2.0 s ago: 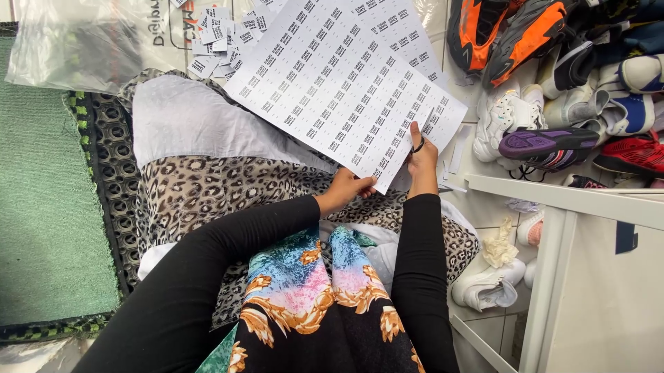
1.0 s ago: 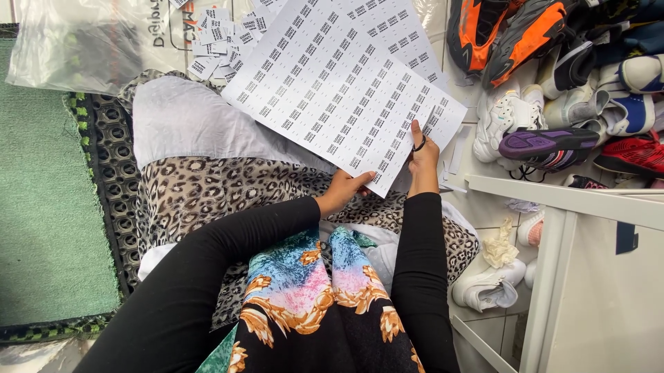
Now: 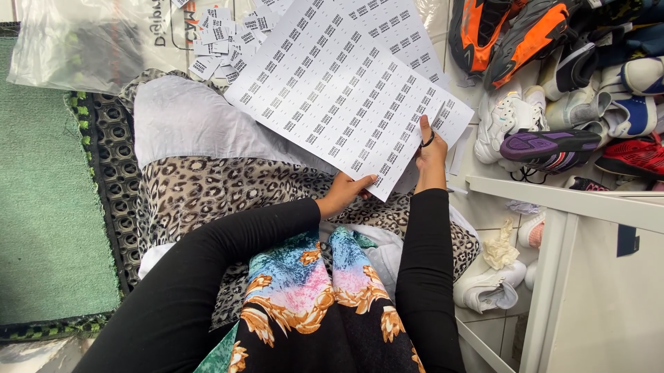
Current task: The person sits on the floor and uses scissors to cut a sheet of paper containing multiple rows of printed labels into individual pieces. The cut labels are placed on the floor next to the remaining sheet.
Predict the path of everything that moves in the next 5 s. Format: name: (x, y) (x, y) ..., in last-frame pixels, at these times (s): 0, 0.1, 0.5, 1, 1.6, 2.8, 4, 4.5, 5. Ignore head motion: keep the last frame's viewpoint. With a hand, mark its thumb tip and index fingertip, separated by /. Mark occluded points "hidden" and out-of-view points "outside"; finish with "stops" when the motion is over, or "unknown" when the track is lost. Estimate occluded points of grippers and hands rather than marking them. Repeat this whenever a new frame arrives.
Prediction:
black-handled scissors: (433, 130) (431, 130) (437, 127) (440, 125) (445, 123) (465, 129) hidden hidden hidden
large sheet of printed labels: (349, 93) (347, 94) (351, 96) (342, 97) (343, 98) (341, 82) (368, 59) stops
strip of printed labels: hidden hidden hidden (454, 122) (458, 123) (427, 148) (427, 148) (431, 144) (419, 119)
left hand: (376, 177)/(371, 179) (375, 178)/(371, 180) (375, 180)/(370, 182) (374, 183)/(369, 186) (370, 187)/(365, 189) (382, 161)/(377, 157) (381, 179)/(385, 155) (390, 185)/(390, 165) (378, 142)/(389, 134)
right hand: (424, 114)/(419, 129) (420, 115)/(418, 130) (427, 112)/(423, 126) (431, 108)/(425, 122) (434, 106)/(430, 119) (459, 110)/(455, 127) outside unknown

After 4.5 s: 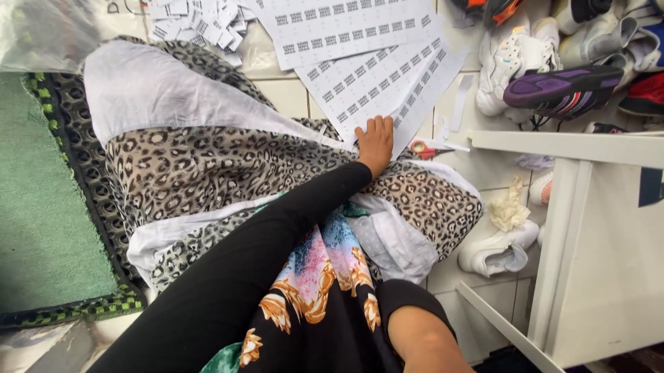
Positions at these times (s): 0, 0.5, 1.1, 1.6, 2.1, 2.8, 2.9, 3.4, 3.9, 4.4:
black-handled scissors: hidden hidden (402, 141) (378, 146) (365, 148) (352, 143) (358, 144) (350, 143) (349, 133) (347, 132)
strip of printed labels: (421, 94) (402, 66) (359, 68) (365, 66) (364, 61) (366, 74) (367, 79) (367, 84) (370, 97) (372, 97)
left hand: (385, 148)/(383, 125) (366, 100)/(378, 90) (318, 74)/(343, 51) (317, 86)/(328, 68) (314, 73)/(311, 63) (323, 87)/(325, 66) (324, 90)/(327, 68) (331, 99)/(333, 77) (337, 108)/(335, 88) (338, 112)/(336, 92)

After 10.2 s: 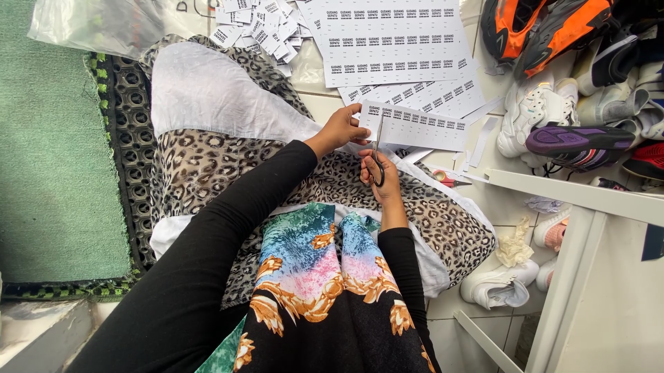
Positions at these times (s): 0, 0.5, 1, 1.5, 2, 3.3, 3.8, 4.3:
strip of printed labels: (412, 126) (412, 125) (412, 129) (413, 136) (413, 136) (418, 140) (425, 134) (425, 134)
small single paper label: hidden hidden hidden hidden hidden (370, 129) (371, 131) (365, 110)
left hand: (370, 133)/(370, 116) (371, 129)/(371, 124) (370, 132)/(371, 128) (371, 135)/(372, 131) (373, 135)/(373, 133) (373, 139)/(374, 136) (372, 141)/(372, 138) (364, 122)/(364, 114)

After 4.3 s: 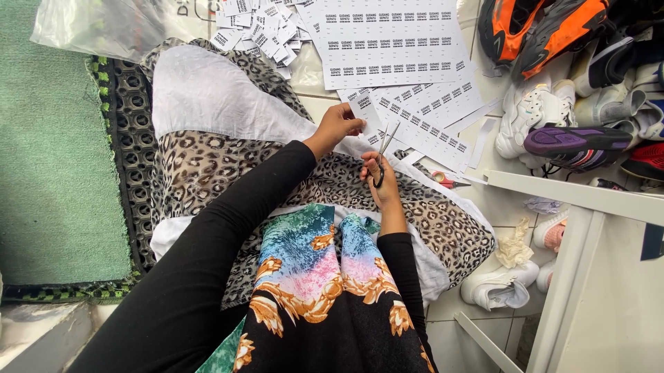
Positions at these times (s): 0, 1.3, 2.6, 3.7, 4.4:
small single paper label: (364, 112) (361, 126) (362, 126) (363, 128) (364, 136)
left hand: (364, 124)/(363, 116) (370, 134)/(369, 116) (371, 134)/(370, 116) (371, 138)/(372, 121) (371, 146)/(374, 130)

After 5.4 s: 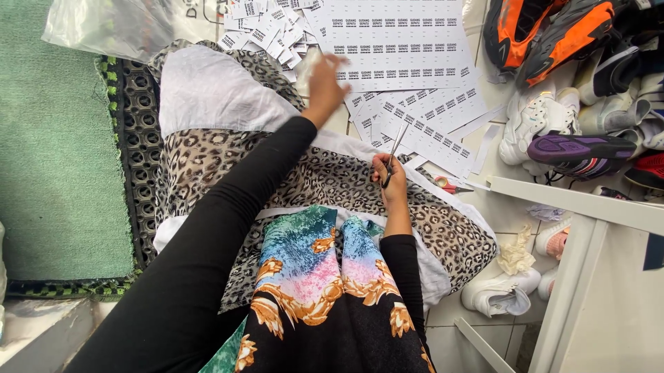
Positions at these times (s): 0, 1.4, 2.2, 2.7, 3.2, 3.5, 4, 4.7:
black-handled scissors: (391, 160) (387, 159) (385, 160) (377, 164) (371, 174) (377, 169) (381, 159) (381, 158)
strip of printed labels: (426, 139) (428, 139) (410, 135) (410, 128) (412, 123) (414, 125) (415, 137) (415, 135)
left hand: (349, 86)/(347, 65) (372, 138)/(386, 103) (366, 125)/(369, 116) (363, 125)/(368, 118) (369, 121)/(372, 113) (371, 130)/(373, 120) (373, 140)/(375, 129) (375, 142)/(374, 130)
right hand: (373, 158)/(377, 158) (366, 160)/(374, 157) (366, 170)/(374, 157) (361, 174)/(367, 161) (352, 183)/(361, 181) (363, 170)/(361, 171) (372, 162)/(366, 156) (374, 161)/(368, 156)

